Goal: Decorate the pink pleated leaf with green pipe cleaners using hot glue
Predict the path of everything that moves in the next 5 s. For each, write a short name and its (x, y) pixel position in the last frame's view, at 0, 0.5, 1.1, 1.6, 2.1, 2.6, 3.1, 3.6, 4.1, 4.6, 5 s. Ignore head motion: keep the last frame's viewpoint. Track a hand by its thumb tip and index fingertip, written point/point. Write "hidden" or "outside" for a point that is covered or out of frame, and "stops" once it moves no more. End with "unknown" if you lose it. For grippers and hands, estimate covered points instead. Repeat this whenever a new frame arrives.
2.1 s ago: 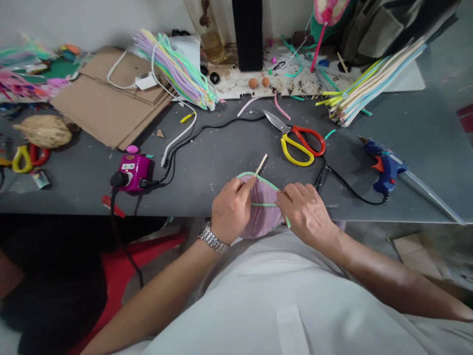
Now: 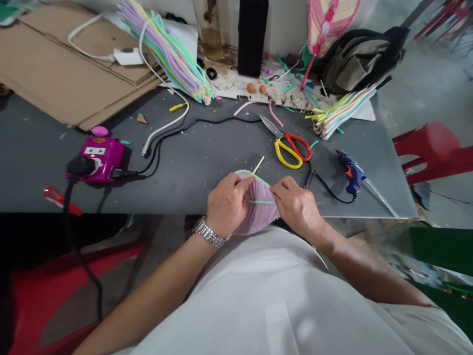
wooden stick: (253, 174) (256, 175) (257, 179) (259, 181) (259, 181) (260, 183) (240, 174) (255, 180) (256, 180) (238, 170) (240, 170)
left hand: (243, 190)/(253, 180) (240, 191)/(251, 179) (245, 193)/(254, 183) (250, 191)/(256, 186) (251, 192)/(257, 187) (252, 193)/(258, 185) (231, 185)/(237, 176) (248, 192)/(253, 185) (245, 190)/(253, 183) (230, 181)/(234, 172) (234, 181)/(236, 183)
right hand: (278, 193)/(270, 194) (279, 196)/(274, 201) stops

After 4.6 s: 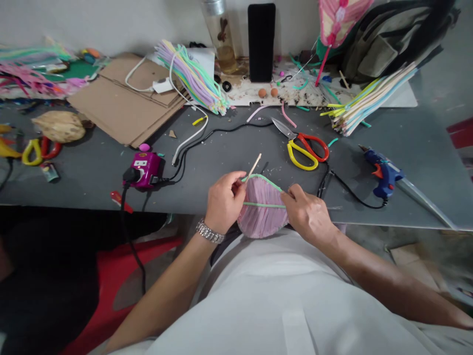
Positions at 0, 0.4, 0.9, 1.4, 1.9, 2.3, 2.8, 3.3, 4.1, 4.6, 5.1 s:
pink pleated leaf: (261, 208) (261, 209) (261, 209) (265, 210) (265, 210) (267, 211) (271, 213) stops
wooden stick: (250, 174) (252, 174) (253, 173) (260, 174) (264, 177) (267, 180) (272, 184) stops
left hand: (242, 185)/(246, 176) (247, 184)/(249, 186) (247, 183)/(250, 186) (255, 183)/(257, 189) (258, 184)/(259, 189) (259, 188)/(263, 191) (265, 192)/(267, 197) stops

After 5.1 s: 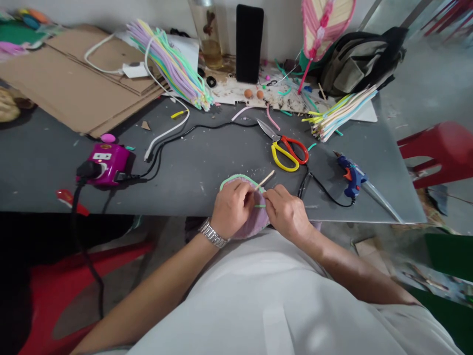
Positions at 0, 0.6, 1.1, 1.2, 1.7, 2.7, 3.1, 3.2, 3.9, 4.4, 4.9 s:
wooden stick: (258, 186) (260, 183) (254, 182) (258, 174) (334, 139) (287, 176) (286, 173) (286, 168) (285, 159) (285, 163) (288, 164)
left hand: (250, 194)/(253, 197) (254, 192)/(247, 190) (258, 187)/(245, 188) (260, 183)/(247, 183) (244, 186)/(247, 190) (258, 205)/(267, 197) (257, 205)/(267, 197) (257, 204)/(266, 197) (256, 205)/(262, 196) (256, 205)/(264, 194) (256, 207)/(266, 195)
right hand: (269, 198)/(265, 202) (265, 202)/(261, 205) (260, 199)/(261, 202) (253, 198)/(258, 204) (287, 160)/(291, 164) (267, 183)/(264, 186) (267, 182)/(265, 185) (268, 178)/(267, 183) (267, 170)/(272, 178) (269, 174)/(269, 181) (271, 178)/(268, 183)

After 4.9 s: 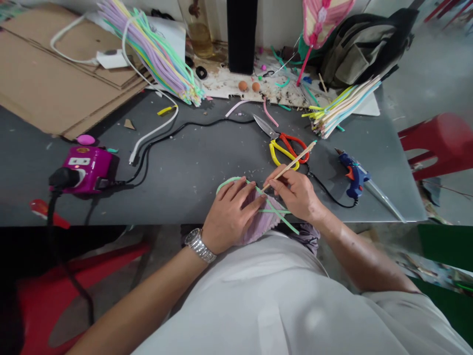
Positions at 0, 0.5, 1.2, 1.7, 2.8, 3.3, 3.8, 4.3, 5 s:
wooden stick: (288, 166) (286, 165) (293, 220) (290, 219) (282, 213) (276, 216) (278, 217) stops
left hand: (254, 211)/(265, 198) (256, 210)/(265, 198) (258, 211)/(262, 198) (257, 211)/(266, 199) (259, 213)/(267, 200) (232, 200)/(243, 188) (244, 195)/(251, 183) (248, 197)/(254, 188) (252, 199)/(258, 194)
right hand: (271, 181)/(267, 186) (269, 179)/(271, 183) (270, 214)/(274, 212) (284, 204)/(278, 211) (276, 200)/(267, 206) (268, 207)/(266, 212) (269, 207)/(266, 211) stops

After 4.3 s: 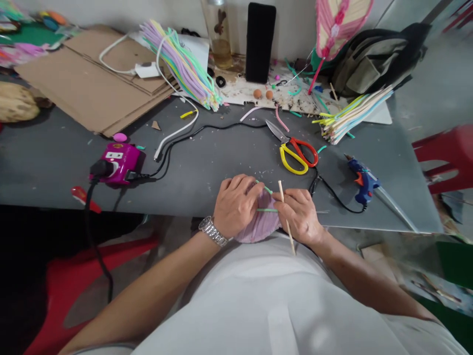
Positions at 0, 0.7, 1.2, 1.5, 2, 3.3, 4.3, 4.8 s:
pink pleated leaf: (260, 216) (260, 216) (261, 216) (260, 213) (262, 217) (256, 212) (255, 212) (228, 211)
green pipe cleaner: (267, 188) (267, 189) (267, 188) (266, 187) (270, 192) (264, 187) (266, 188) (248, 190)
wooden stick: (287, 218) (289, 219) (289, 220) (287, 217) (288, 221) (290, 217) (295, 215) (290, 157)
left hand: (257, 197)/(263, 188) (261, 199)/(267, 195) (261, 199)/(267, 194) (259, 200)/(267, 194) (256, 199)/(267, 194) (244, 190)/(254, 186) (237, 188)/(233, 189) (217, 180)/(219, 180)
right hand: (280, 207)/(274, 210) (281, 207)/(275, 213) (280, 207)/(275, 213) (280, 208)/(276, 214) (282, 207)/(276, 213) (286, 204)/(275, 207) (289, 204)/(279, 203) (285, 150)/(273, 144)

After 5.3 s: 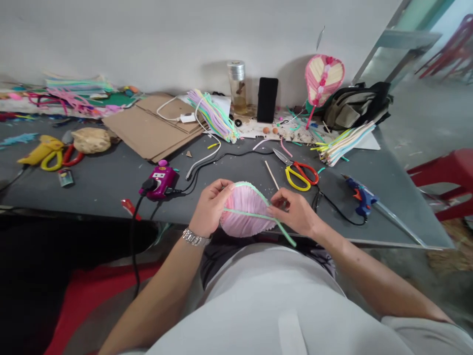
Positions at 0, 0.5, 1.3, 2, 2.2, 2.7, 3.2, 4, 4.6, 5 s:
pink pleated leaf: (245, 211) (250, 214) (254, 216) (256, 226) (259, 227) (263, 213) (257, 212) (252, 225) (256, 231) (253, 230)
green pipe cleaner: (258, 192) (263, 197) (263, 206) (265, 211) (267, 209) (273, 193) (271, 192) (260, 220) (262, 227) (258, 226)
left hand: (235, 186)/(234, 191) (238, 189)/(236, 194) (244, 210)/(241, 201) (252, 218)/(246, 220) (257, 216)/(252, 215) (255, 207)/(256, 209) (248, 208)/(248, 211) (246, 224)/(241, 218) (251, 227)/(249, 231) (252, 228)/(251, 226)
right hand: (269, 207)/(274, 205) (280, 213)/(281, 216) (282, 213)/(279, 218) (282, 221)/(280, 221) (279, 219)/(280, 221) (280, 204)/(282, 207) (281, 215)/(283, 214) (286, 224)/(279, 227) (277, 229)/(274, 232) (273, 226)/(271, 233)

